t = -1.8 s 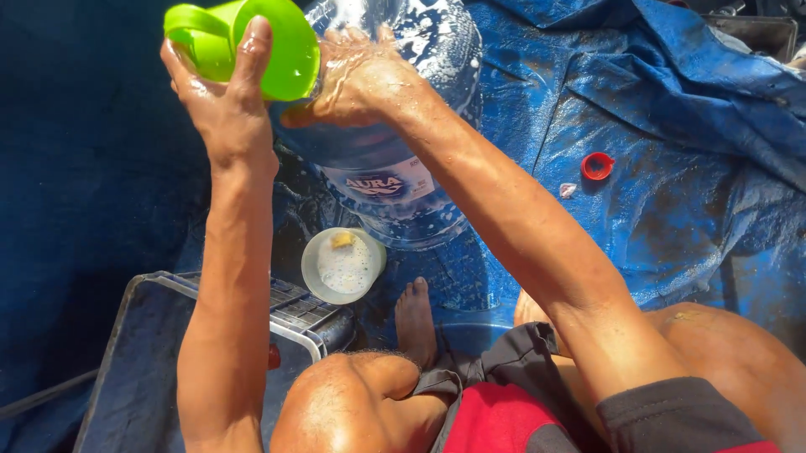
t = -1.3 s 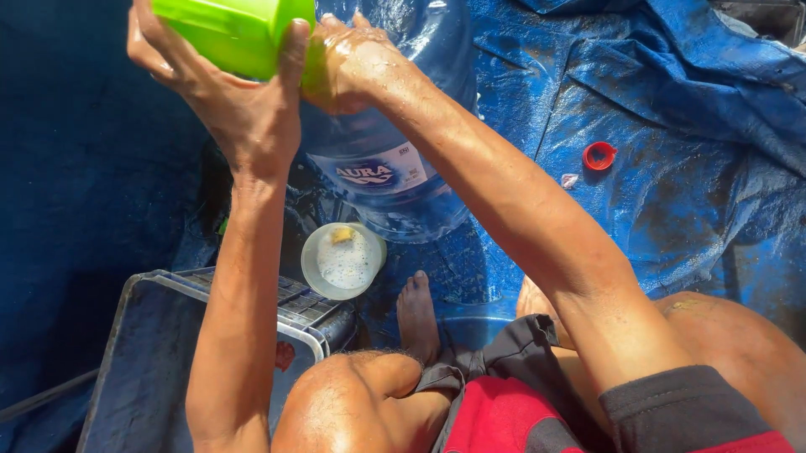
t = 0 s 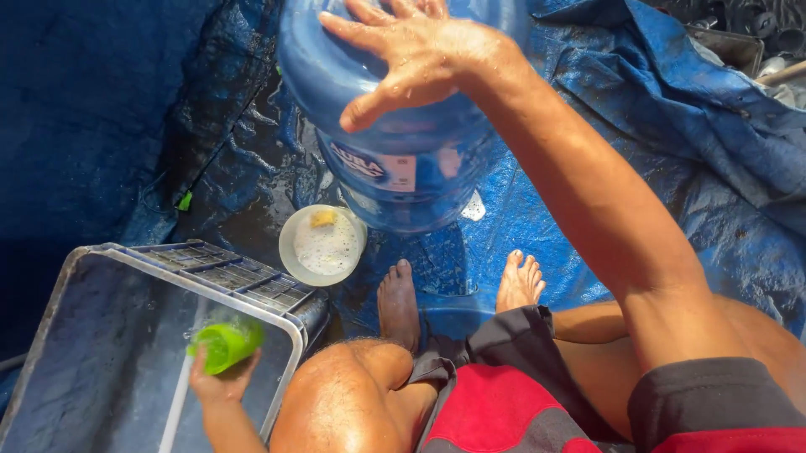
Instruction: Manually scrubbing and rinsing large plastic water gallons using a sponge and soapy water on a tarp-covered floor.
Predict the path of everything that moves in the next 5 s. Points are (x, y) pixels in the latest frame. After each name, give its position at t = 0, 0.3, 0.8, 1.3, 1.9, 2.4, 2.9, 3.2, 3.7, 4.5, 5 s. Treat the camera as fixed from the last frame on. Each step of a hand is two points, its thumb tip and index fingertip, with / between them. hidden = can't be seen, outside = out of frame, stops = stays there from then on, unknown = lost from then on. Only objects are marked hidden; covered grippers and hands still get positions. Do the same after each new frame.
green plastic mug: (228, 344) (148, 314) (235, 36) (218, 249) (209, 355) (234, 328) (153, 182) (227, 14) (247, 5) (250, 360) (213, 346)
large blue water gallon with Aura label: (403, 107) (403, 107) (398, 103) (402, 95) (398, 101) (415, 98) (411, 91) (398, 85) (417, 86) (537, 121) (533, 115)
left hand: (202, 345)/(214, 331) (104, 314)/(132, 285) (216, 3)/outside unknown
right hand: (355, 128)/(329, 19) (328, 114)/(318, 14) (304, 99)/(295, 5) (316, 20)/(328, 22) (342, 93)/(321, 5) (341, 63)/(362, 38) (303, 53)/outside (289, 65)/outside (370, 52)/(396, 20) (640, 83)/(669, 41) (410, 197)/(422, 164)

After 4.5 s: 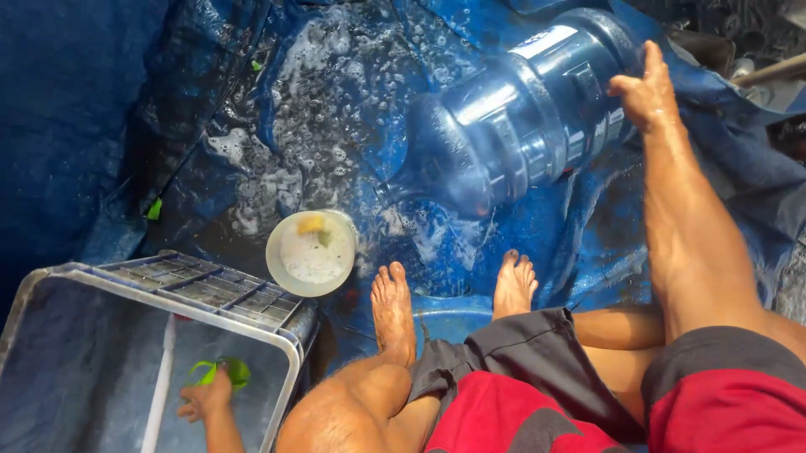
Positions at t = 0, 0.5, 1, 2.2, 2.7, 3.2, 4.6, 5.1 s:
green plastic mug: (225, 375) (188, 367) (196, 299) (118, 157) (216, 368) (176, 360) (296, 23) (203, 356)
large blue water gallon with Aura label: (516, 120) (515, 115) (522, 105) (456, 67) (491, 64) hidden (419, 69) (433, 70)
left hand: (224, 362)/(192, 391) (274, 337)/(264, 318) (189, 303)/(233, 283) (178, 162)/(39, 164) (209, 352)/(176, 394) (158, 373)/(157, 347) (368, 20)/outside (207, 346)/(170, 370)
right hand: (614, 85)/(640, 44) (394, 198)/(406, 164) (399, 177)/(389, 165) (444, 37)/outside outside unknown

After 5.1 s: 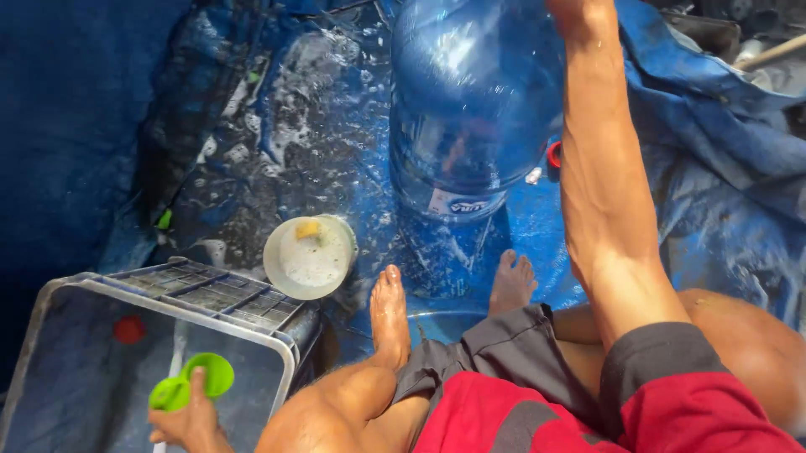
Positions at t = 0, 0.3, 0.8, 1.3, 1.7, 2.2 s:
green plastic mug: (198, 380) (231, 363) (185, 373) (167, 168) (214, 96) (207, 79)
large blue water gallon with Aura label: (381, 97) (390, 97) (404, 97) (405, 152) (419, 145) (406, 147)
left hand: (201, 370)/(166, 395) (241, 346)/(211, 375) (167, 383)/(169, 357) (124, 169)/(143, 149) (229, 84)/(133, 68) (279, 71)/(106, 28)

